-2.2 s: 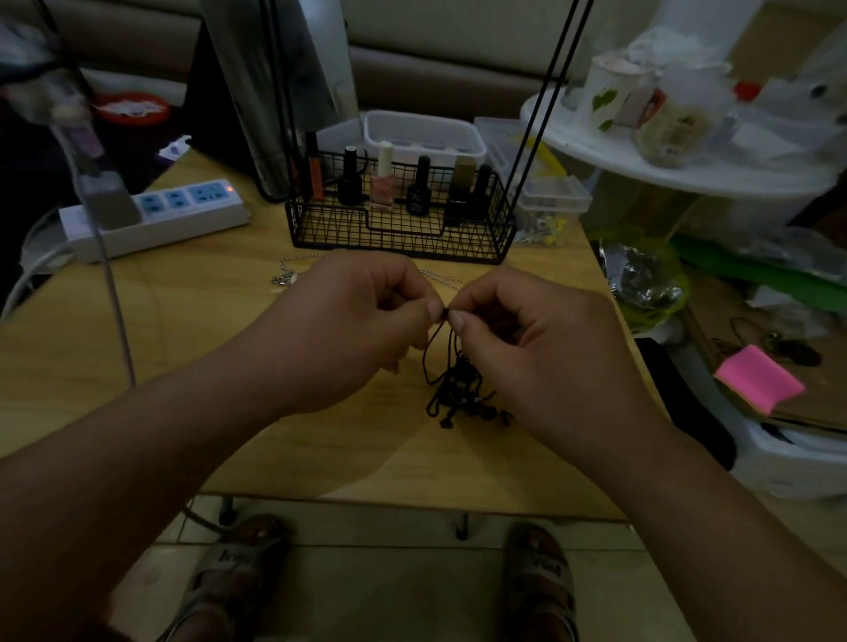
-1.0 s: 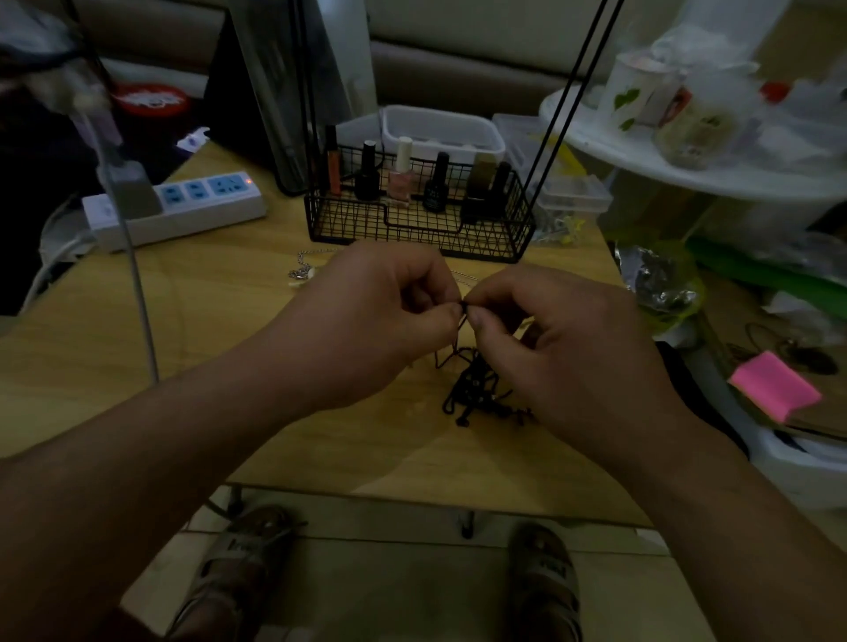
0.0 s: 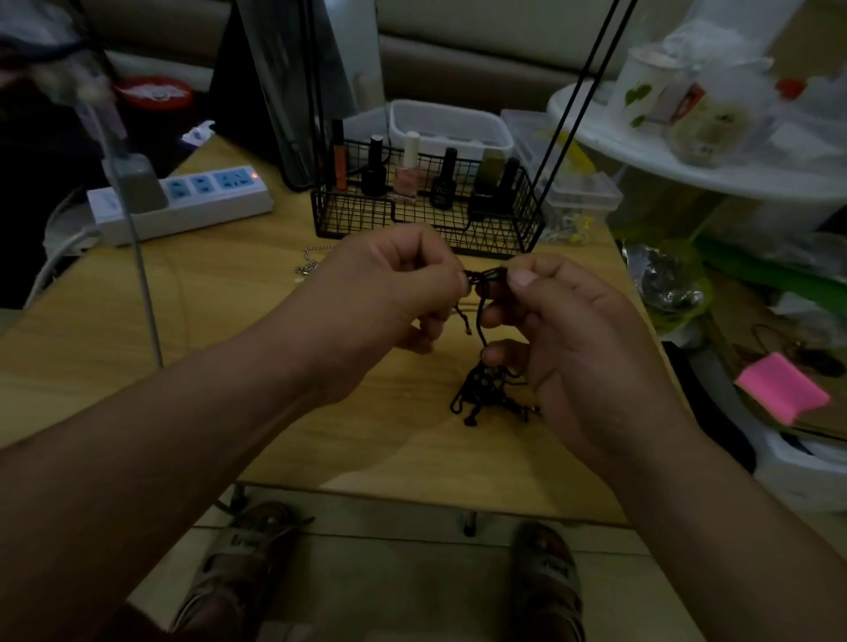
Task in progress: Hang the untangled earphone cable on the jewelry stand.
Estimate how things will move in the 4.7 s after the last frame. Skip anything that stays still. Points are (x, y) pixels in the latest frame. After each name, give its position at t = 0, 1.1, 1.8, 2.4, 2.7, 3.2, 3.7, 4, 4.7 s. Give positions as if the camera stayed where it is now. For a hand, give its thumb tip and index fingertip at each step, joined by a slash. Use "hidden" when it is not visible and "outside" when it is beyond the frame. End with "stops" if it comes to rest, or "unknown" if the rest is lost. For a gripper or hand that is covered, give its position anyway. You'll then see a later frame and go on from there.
black cord necklace with silver pendant: (479, 324) (477, 316) (484, 322) (487, 319) (481, 318) (475, 330) (498, 329) (496, 332) (475, 346)
left hand: (461, 293)/(457, 291) (450, 289)/(449, 286) (442, 278)/(459, 261) (474, 291)/(478, 298) (468, 299)/(468, 306) (469, 317)/(463, 314) (481, 287)/(483, 298) (479, 297)/(481, 309) (468, 336)/(458, 337)
right hand: (510, 281)/(498, 281) (526, 252)/(527, 255) (495, 274)/(479, 298) (491, 290)/(490, 298) (488, 298)/(489, 299) (483, 307)/(482, 311) (506, 279)/(505, 291) (497, 296)/(495, 300) (484, 328)/(483, 326)

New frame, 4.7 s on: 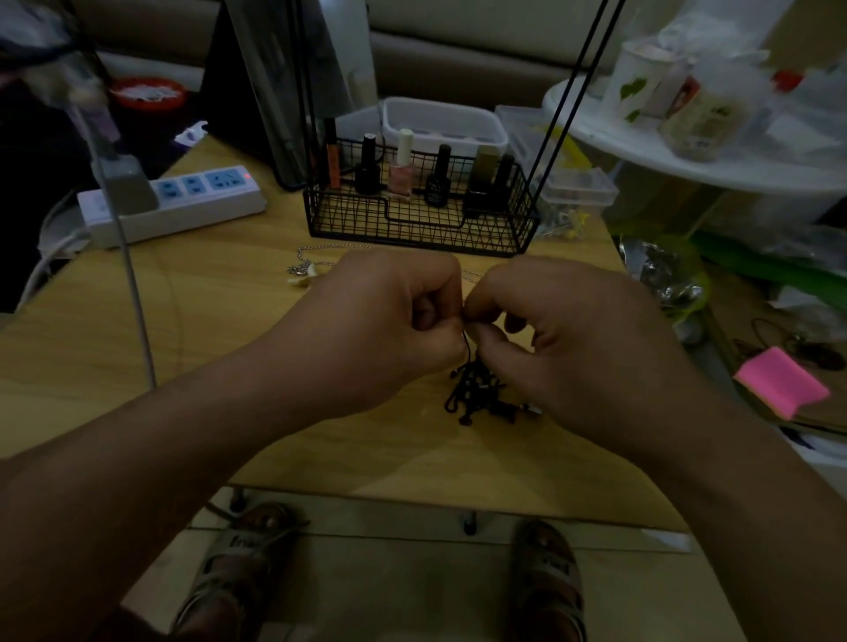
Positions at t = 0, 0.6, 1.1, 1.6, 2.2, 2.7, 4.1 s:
black cord necklace with silver pendant: (468, 344) (468, 327) (470, 331) (472, 339) (455, 349) (452, 351) (456, 331)
left hand: (461, 334)/(451, 335) (464, 292)/(462, 302) (463, 307)/(464, 314) (468, 311)/(448, 319) (450, 324)/(440, 328) (449, 314)/(448, 319) (435, 290)/(437, 294)
right hand: (477, 326)/(476, 324) (489, 284)/(488, 288) (484, 302)/(474, 305) (480, 308)/(474, 313) (464, 312)/(464, 315) (460, 313)/(474, 316) (470, 285)/(468, 292)

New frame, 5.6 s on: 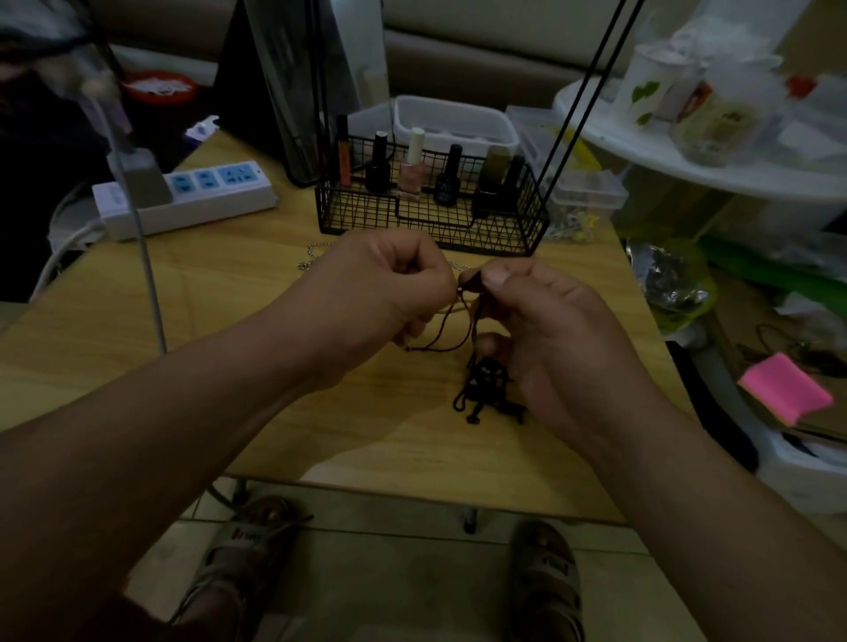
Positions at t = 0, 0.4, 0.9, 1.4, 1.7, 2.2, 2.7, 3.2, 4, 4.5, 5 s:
black cord necklace with silver pendant: (470, 324) (471, 324) (475, 321) (477, 316) (487, 318) (478, 357) (484, 381) (476, 323) (436, 278) (450, 293) (441, 285)
left hand: (444, 291)/(439, 299) (431, 291)/(427, 296) (434, 292)/(431, 298) (426, 300)/(430, 304) (418, 299)/(424, 303) (465, 302)/(462, 268) (473, 355)/(459, 347) (445, 249)/(448, 260) (412, 220)/(417, 231) (460, 258)/(460, 252) (449, 247)/(445, 254)
right hand: (487, 279)/(474, 282) (478, 278)/(462, 285) (500, 261)/(468, 282) (510, 240)/(470, 287) (502, 253)/(510, 280) (600, 149)/(536, 177) (518, 282)/(503, 300) (484, 275)/(481, 285) (483, 252)/(476, 250) (476, 246)/(464, 242) (461, 259)/(454, 262)

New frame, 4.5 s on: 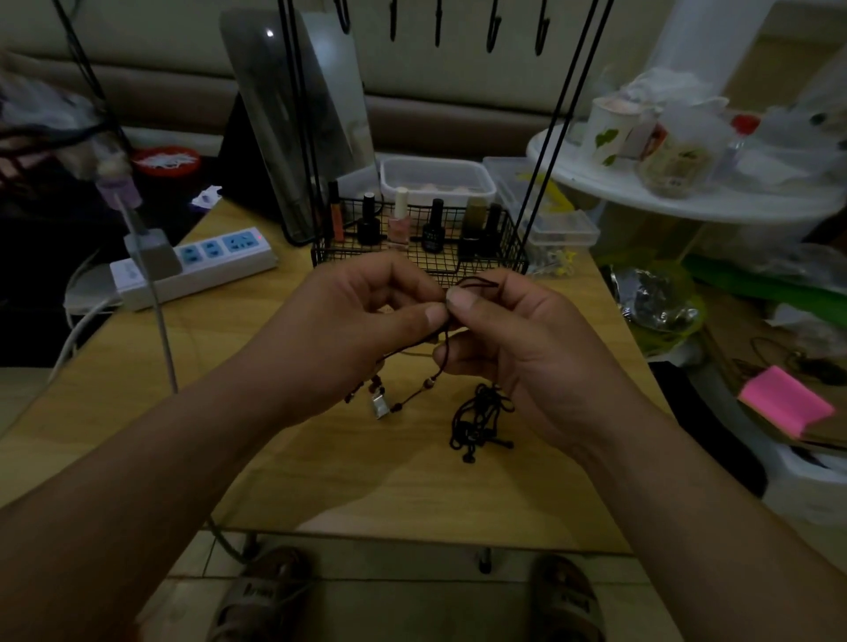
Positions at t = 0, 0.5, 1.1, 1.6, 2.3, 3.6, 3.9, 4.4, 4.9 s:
black cord necklace with silver pendant: (434, 344) (425, 338) (457, 360) (450, 369) (452, 371) (439, 371) (421, 357) (426, 361) (416, 355)
left hand: (440, 313)/(440, 306) (430, 303)/(427, 310) (437, 332)/(442, 320) (439, 340)/(436, 341) (447, 345)/(443, 346) (430, 331)/(428, 338) (422, 310)/(420, 319) (437, 312)/(432, 318) (411, 299)/(409, 307)
right hand: (454, 301)/(445, 296) (441, 314)/(436, 316) (470, 318)/(469, 330) (457, 341)/(461, 347) (460, 341)/(461, 348) (462, 330)/(462, 343) (472, 316)/(468, 327) (445, 324)/(475, 295) (460, 312)/(472, 333)

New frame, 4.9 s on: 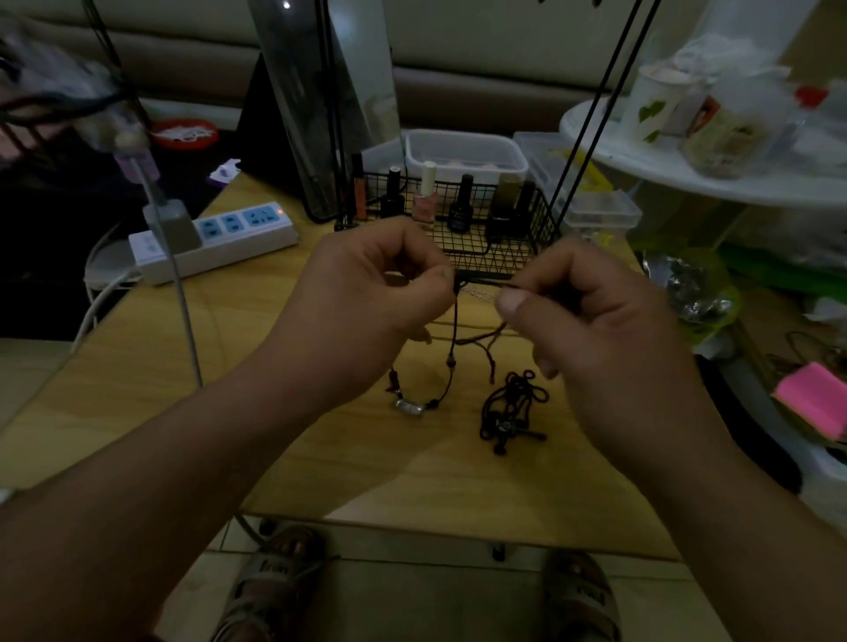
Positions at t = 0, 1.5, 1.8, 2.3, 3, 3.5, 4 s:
black cord necklace with silver pendant: (454, 339) (467, 343) (479, 340) (487, 350) (486, 353) (477, 350) (464, 350)
left hand: (448, 278)/(447, 287) (479, 307)/(472, 316) (479, 327)/(471, 326) (463, 306)/(463, 306) (480, 326)/(475, 327) (476, 326)/(474, 330) (451, 307)/(449, 310)
right hand: (504, 294)/(517, 316) (491, 304)/(486, 313) (485, 325)/(486, 336) (520, 302)/(511, 312) (488, 321)/(489, 332) (506, 313)/(516, 301) (503, 308)/(497, 316)

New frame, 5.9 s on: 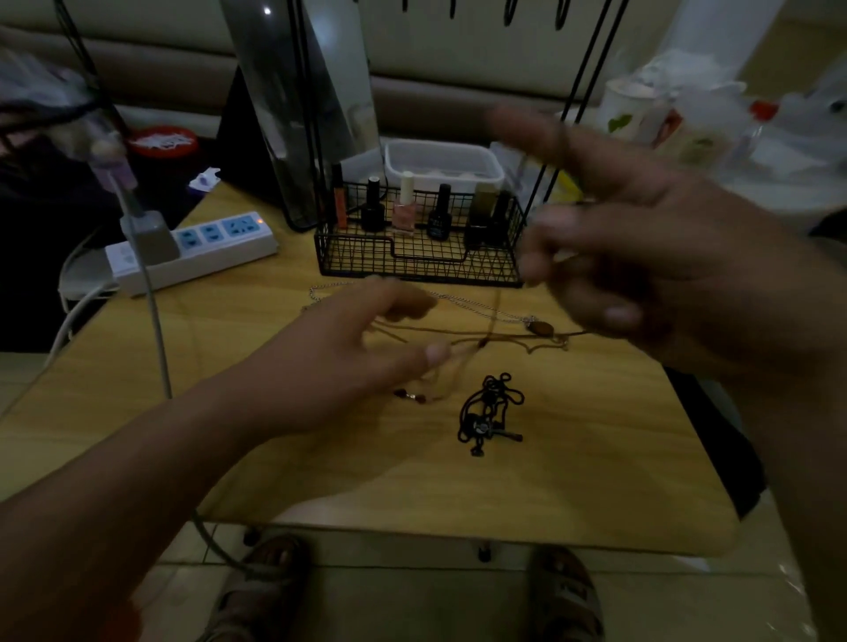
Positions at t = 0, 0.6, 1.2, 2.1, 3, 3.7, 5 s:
black cord necklace with silver pendant: hidden (433, 345) (446, 345) (457, 350) (444, 347) (439, 360) (443, 350)

